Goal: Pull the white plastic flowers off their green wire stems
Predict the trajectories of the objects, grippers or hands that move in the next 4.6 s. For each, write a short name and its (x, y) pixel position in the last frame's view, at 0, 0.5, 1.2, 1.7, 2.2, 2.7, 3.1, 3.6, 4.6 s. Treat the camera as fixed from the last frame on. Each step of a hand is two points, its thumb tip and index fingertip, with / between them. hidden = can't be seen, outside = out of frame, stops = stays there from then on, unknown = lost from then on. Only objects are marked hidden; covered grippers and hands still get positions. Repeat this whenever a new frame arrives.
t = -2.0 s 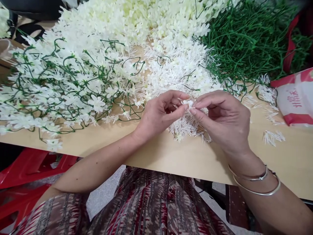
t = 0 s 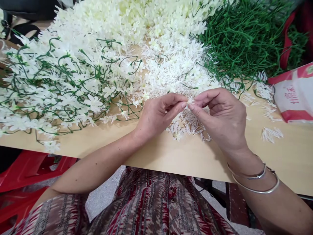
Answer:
small white plastic flower: (190, 102) (194, 100) (197, 102) (198, 101) (202, 98) (196, 100) (191, 106) (187, 110) (187, 111)
thin green wire stem: (163, 125) (163, 125) (163, 125) (163, 125) (165, 127) (178, 98) (183, 106) (182, 110) (181, 111)
left hand: (195, 107)/(190, 103) (192, 105)/(190, 102) (195, 110)/(195, 105) (176, 91)/(182, 90) (166, 127)/(167, 128) (181, 101)/(181, 99) (186, 109)/(185, 107) (184, 112)/(181, 111) (180, 112)/(180, 112)
right hand: (189, 105)/(195, 101) (186, 104)/(198, 97) (190, 104)/(192, 98) (197, 100)/(199, 103) (198, 97)/(206, 101) (194, 99)/(196, 99) (187, 106)/(189, 105) (183, 111)/(186, 111) (183, 113)/(189, 111)

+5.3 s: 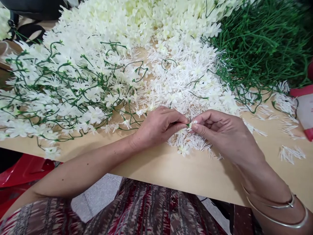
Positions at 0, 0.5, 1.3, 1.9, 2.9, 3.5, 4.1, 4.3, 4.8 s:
small white plastic flower: (193, 124) (194, 123) (192, 124) (190, 125) (192, 113) (188, 114) (183, 116) (185, 116) hidden
thin green wire stem: (188, 125) (189, 123) (188, 124) (186, 123) (185, 114) (184, 116) (180, 117) (181, 116) hidden
left hand: (187, 126)/(185, 125) (189, 124)/(189, 122) (187, 125)/(186, 125) (186, 124)/(185, 127) (187, 118)/(182, 120) (187, 118)/(182, 122) (179, 117)/(180, 120) (184, 119)/(182, 120) (136, 94)/(149, 82)
right hand: (187, 125)/(193, 128) (191, 122)/(197, 121) (188, 125)/(193, 126) (188, 125)/(190, 128) (197, 122)/(200, 115) (190, 122)/(186, 119) (183, 126)/(178, 122) (187, 126)/(182, 122) (230, 106)/(231, 96)

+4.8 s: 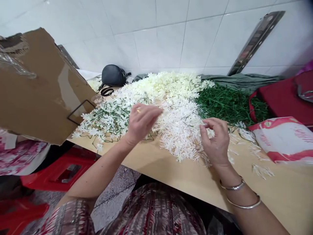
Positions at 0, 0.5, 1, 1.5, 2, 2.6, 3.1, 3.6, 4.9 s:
thin green wire stem: (190, 124) (191, 125) (191, 125) (208, 129) (205, 128) (179, 123) (182, 126) (187, 126) (184, 130)
left hand: (158, 114)/(162, 112) (169, 133)/(172, 125) (176, 124)/(178, 122) (174, 120)/(176, 121) (184, 137)/(186, 135) (177, 125)/(180, 123) (181, 128)/(183, 127) (186, 128)/(187, 128) (184, 133)/(184, 134)
right hand: (201, 126)/(201, 122) (204, 125)/(201, 124) (191, 126)/(191, 127) (215, 136)/(215, 136) (212, 135)/(212, 133) (191, 132)/(192, 132) (194, 127)/(194, 126) (191, 130)/(193, 126) (186, 134)/(188, 132)

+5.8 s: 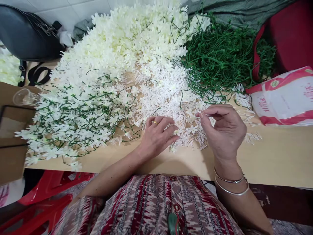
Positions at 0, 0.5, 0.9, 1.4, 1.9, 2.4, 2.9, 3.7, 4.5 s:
small white plastic flower: hidden hidden (171, 118) (174, 122) (174, 123) (173, 127) (175, 125) (174, 122) (174, 121)
left hand: (180, 136)/(176, 129) (174, 128)/(176, 126) (170, 122)/(169, 116) (173, 126)/(174, 118) (173, 126)/(172, 116) (174, 128)/(172, 119) (175, 126)/(173, 127) (175, 124)/(174, 123) (174, 125)/(174, 119)
right hand: (201, 114)/(204, 115) (195, 116)/(200, 116) (185, 123)/(189, 121) (179, 125)/(179, 127) (174, 126)/(180, 124) (175, 129)/(173, 129) (176, 127)/(180, 125) (176, 124)/(186, 124) (176, 123)/(187, 123)

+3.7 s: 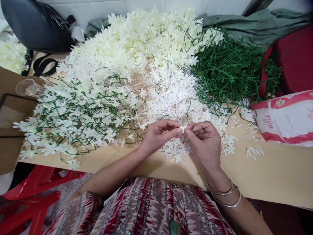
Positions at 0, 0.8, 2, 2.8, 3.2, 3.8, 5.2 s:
thin green wire stem: hidden hidden (162, 119) (174, 121) (181, 128) (178, 133) (178, 132)
small white plastic flower: (182, 129) (183, 128) (196, 126) (193, 129) (188, 132) (182, 133) (183, 132)
left hand: (185, 132)/(182, 130) (183, 132)/(183, 126) (157, 112)/(160, 107) (173, 123)/(175, 121) (181, 131)/(180, 129) (179, 134)/(179, 134) (180, 134)/(177, 134)
right hand: (184, 131)/(194, 132) (184, 130)/(195, 132) (196, 125)/(198, 126) (191, 128)/(192, 127) (187, 130)/(187, 131) (181, 132)/(183, 135) (182, 132)/(181, 129)

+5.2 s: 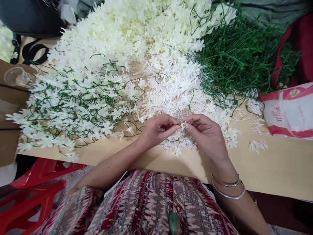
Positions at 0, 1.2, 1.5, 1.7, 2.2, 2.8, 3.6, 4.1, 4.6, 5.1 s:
thin green wire stem: (179, 125) (177, 127) (177, 122) (169, 113) (167, 109) (164, 103) (164, 103) (164, 103) (164, 103) hidden
small white plastic flower: (177, 151) (177, 151) (177, 151) (177, 151) (177, 151) (177, 151) (181, 120) (185, 124) (182, 126) (191, 123)
left hand: (180, 128)/(177, 127) (178, 129)/(177, 129) (176, 124)/(176, 122) (167, 114)/(170, 111) (166, 114)/(169, 107) (171, 118)/(171, 114) (179, 121)/(178, 120) (184, 128)/(185, 125) (182, 128)/(183, 114) (163, 111)/(166, 108)
right hand: (183, 125)/(182, 122) (179, 127)/(181, 128) (189, 121)/(190, 117) (197, 119)/(198, 116) (186, 122)/(184, 124) (195, 119)/(197, 116) (188, 123)/(189, 122) (185, 125)/(187, 125) (182, 128)/(181, 127) (190, 123)/(193, 123)

